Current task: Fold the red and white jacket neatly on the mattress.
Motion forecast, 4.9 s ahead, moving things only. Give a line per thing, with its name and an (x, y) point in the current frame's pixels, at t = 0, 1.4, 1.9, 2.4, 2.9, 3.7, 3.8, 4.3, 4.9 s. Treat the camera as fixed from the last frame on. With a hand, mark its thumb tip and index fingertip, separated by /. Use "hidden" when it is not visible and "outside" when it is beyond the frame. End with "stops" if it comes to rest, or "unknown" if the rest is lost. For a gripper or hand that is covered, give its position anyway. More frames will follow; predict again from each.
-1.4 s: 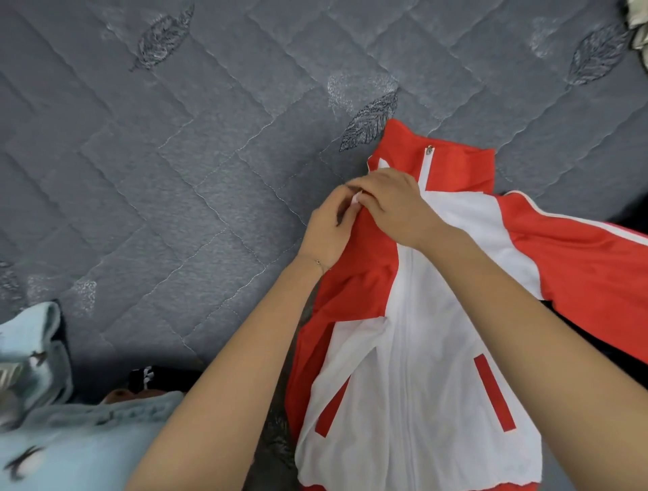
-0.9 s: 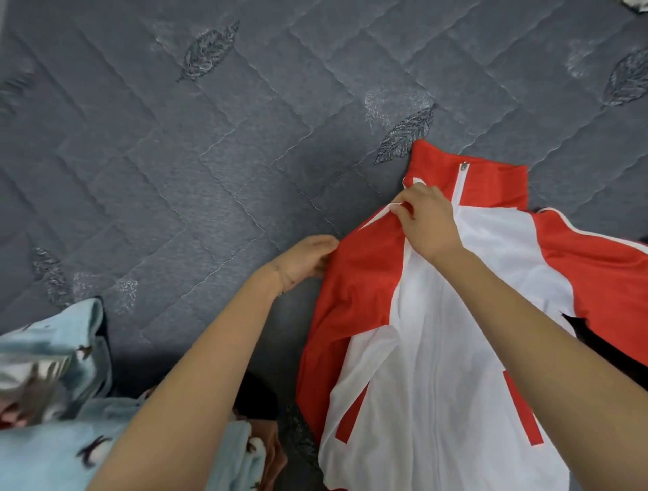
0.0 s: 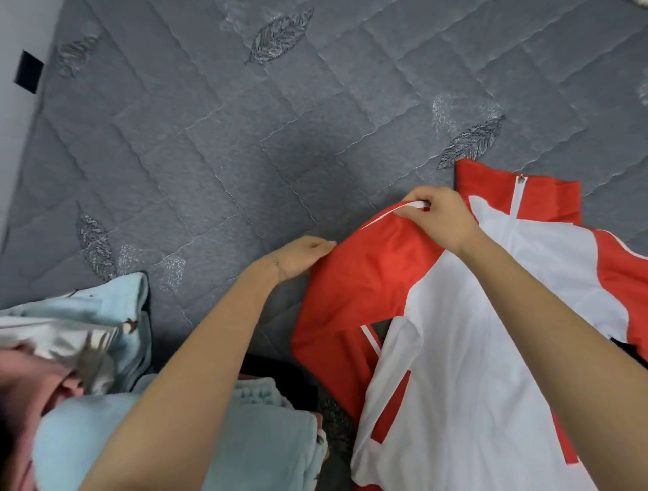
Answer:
red and white jacket: (481, 339) (459, 333) (462, 341) (464, 344) (466, 347) (490, 358) (495, 354) (487, 340) (483, 341)
left hand: (337, 243)/(343, 262) (275, 259)/(258, 258) (200, 264)/(199, 257) (158, 250)/(159, 240) (192, 218)/(191, 225) (405, 268)/(410, 244) (440, 278)/(449, 253) (431, 291)/(432, 259) (593, 312)/(604, 274)
right hand: (397, 210)/(399, 211) (295, 235)/(290, 229) (300, 209)/(297, 212) (328, 186)/(323, 194) (289, 227)/(297, 197) (514, 282)/(512, 269) (563, 288)/(562, 277) (626, 293)/(619, 284) outside

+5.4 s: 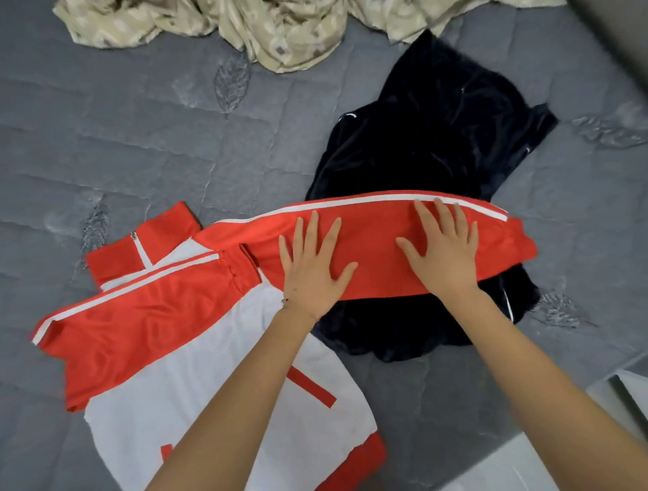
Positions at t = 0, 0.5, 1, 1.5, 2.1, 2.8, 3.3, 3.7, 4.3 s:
red and white jacket: (218, 354) (225, 341) (239, 340) (220, 360) (214, 365) (203, 379) (203, 379) (207, 389) (207, 458)
left hand: (353, 261)/(336, 219) (402, 262)/(392, 219) (403, 233)/(408, 223) (224, 279)/(236, 266) (77, 332)/(74, 331) (100, 391)/(62, 371) outside/(174, 478) outside outside
right hand: (402, 237)/(419, 202) (483, 239)/(506, 215) (422, 235)/(434, 190) (247, 297)/(254, 262) (195, 324)/(194, 286) (194, 364)/(192, 324) (285, 454)/(281, 408) (332, 462)/(351, 414) outside

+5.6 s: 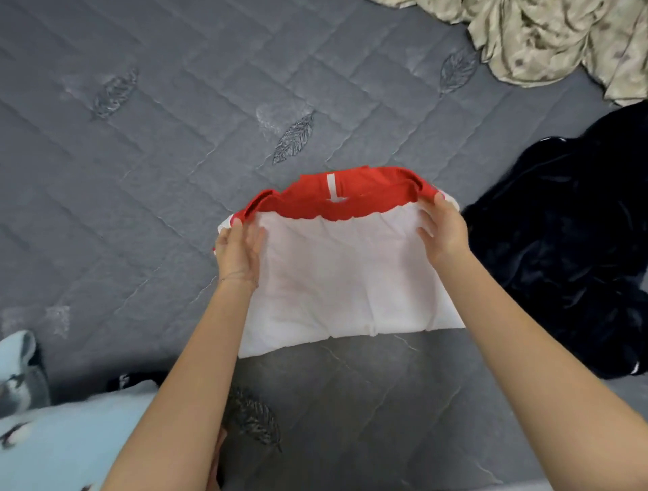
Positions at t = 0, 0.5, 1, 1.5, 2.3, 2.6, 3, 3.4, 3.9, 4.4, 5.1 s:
red and white jacket: (342, 263) (350, 259) (343, 262) (285, 263) (276, 268) (276, 262) (285, 270) (333, 323) (343, 340) (335, 337) (356, 378)
left hand: (245, 224)/(253, 217) (365, 271)/(351, 231) (356, 275)/(351, 241) (229, 248)/(254, 251) (285, 298)/(268, 268) (283, 298)/(248, 265) (240, 282)/(224, 291) (305, 330)/(299, 320) (323, 318)/(309, 297) (289, 362)/(238, 371) (311, 384)/(292, 373)
right hand: (428, 194)/(424, 190) (420, 238)/(451, 224) (407, 238)/(401, 239) (256, 256)/(253, 241) (283, 278)/(279, 242) (291, 250)/(322, 206) (306, 256)/(314, 244) (362, 303)/(363, 290) (363, 378)/(370, 387) (368, 315)/(390, 265) (388, 362)/(390, 347)

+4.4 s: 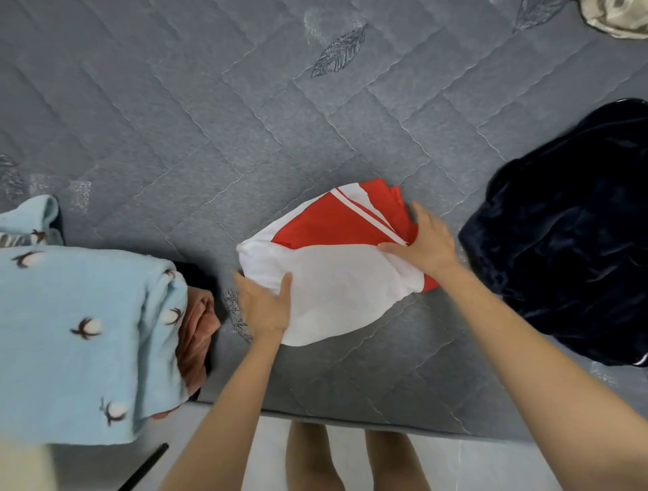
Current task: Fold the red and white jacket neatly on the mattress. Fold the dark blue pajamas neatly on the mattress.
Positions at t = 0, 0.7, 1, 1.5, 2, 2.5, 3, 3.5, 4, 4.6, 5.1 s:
red and white jacket: (339, 263) (353, 300) (341, 319) (58, 343) outside (78, 318) (76, 308) stops
left hand: (290, 274)/(240, 273) (308, 292)/(291, 282) (261, 316)/(236, 286) outside outside outside outside outside outside outside outside
right hand: (378, 246)/(412, 203) (389, 287)/(394, 276) (397, 296)/(413, 282) outside/(40, 352) outside (57, 336)/(153, 314) (12, 438)/(63, 330) outside/(132, 432) outside outside outside

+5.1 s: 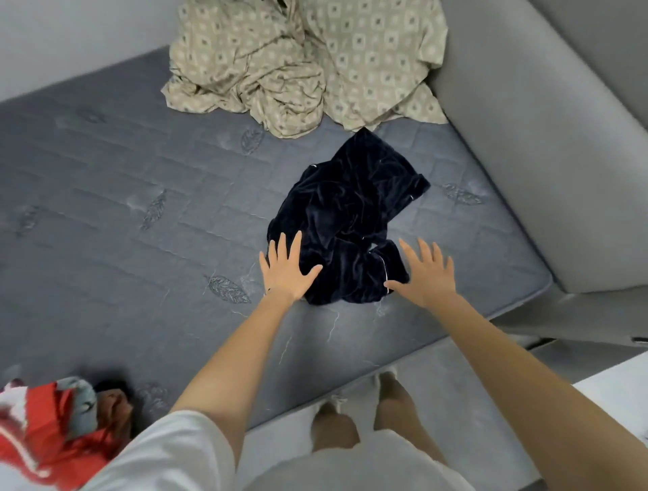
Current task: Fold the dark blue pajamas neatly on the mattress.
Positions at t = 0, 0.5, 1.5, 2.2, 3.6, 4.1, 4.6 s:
dark blue pajama top: (344, 218) (344, 218) (305, 218) (103, 309) (197, 300) (157, 320) (165, 316)
left hand: (318, 263)/(296, 232) (305, 274)/(274, 265) (234, 177)/(227, 184) outside outside outside outside
right hand: (384, 279)/(402, 236) (357, 271)/(364, 236) (288, 178)/(324, 196) outside/(55, 293) (21, 231)/(56, 208) (51, 308)/(80, 270) (75, 289)/(96, 288)

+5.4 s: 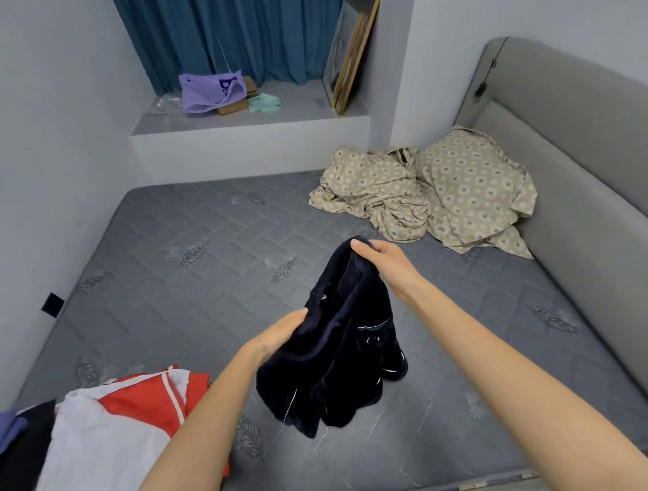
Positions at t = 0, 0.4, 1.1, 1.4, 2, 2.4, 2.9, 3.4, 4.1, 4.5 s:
dark blue pajama top: (336, 344) (338, 337) (336, 347) (340, 356) (347, 341) (357, 378) (368, 400) (349, 346) (343, 362) (343, 362)
left hand: (314, 307)/(323, 314) (282, 300)/(288, 298) (292, 307)/(280, 297) (281, 323)/(278, 320) (277, 272)/(268, 291) (230, 277)/(219, 301) (264, 259)/(250, 281) (291, 260)/(287, 269) (320, 307)/(317, 294) (359, 315)/(357, 299)
right hand: (351, 242)/(353, 259) (377, 232)/(375, 250) (405, 284)/(400, 283) (421, 312)/(418, 308) (416, 270)/(429, 281) (450, 247)/(480, 273) (461, 232)/(487, 253) (373, 254)/(389, 263) (363, 315)/(378, 301) (395, 329)/(410, 314)

